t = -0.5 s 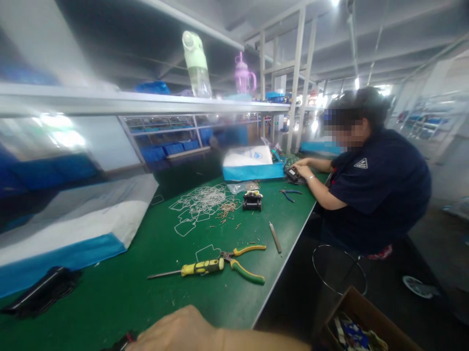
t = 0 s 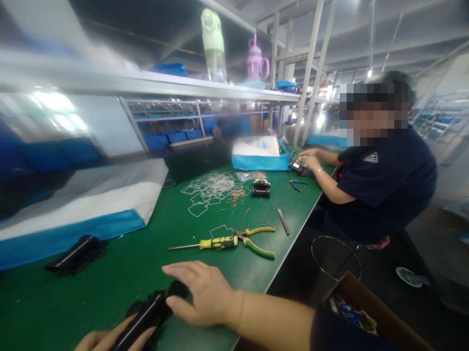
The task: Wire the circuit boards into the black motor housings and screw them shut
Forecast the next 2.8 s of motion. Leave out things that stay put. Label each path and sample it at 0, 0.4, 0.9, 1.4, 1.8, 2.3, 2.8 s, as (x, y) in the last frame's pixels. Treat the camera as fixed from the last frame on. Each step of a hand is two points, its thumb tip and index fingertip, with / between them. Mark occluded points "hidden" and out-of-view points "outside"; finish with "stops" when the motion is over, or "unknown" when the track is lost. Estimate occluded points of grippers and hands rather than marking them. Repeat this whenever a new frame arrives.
black motor housing: (146, 312) (135, 329) (148, 333) (143, 338) (144, 342) stops
small black end cap: hidden hidden hidden (180, 310) (203, 305) hidden hidden
right hand: (169, 308)/(165, 273) (160, 331)/(161, 285) (171, 324)/(159, 319) (174, 324)/(154, 317) (203, 322)/(196, 301) outside outside

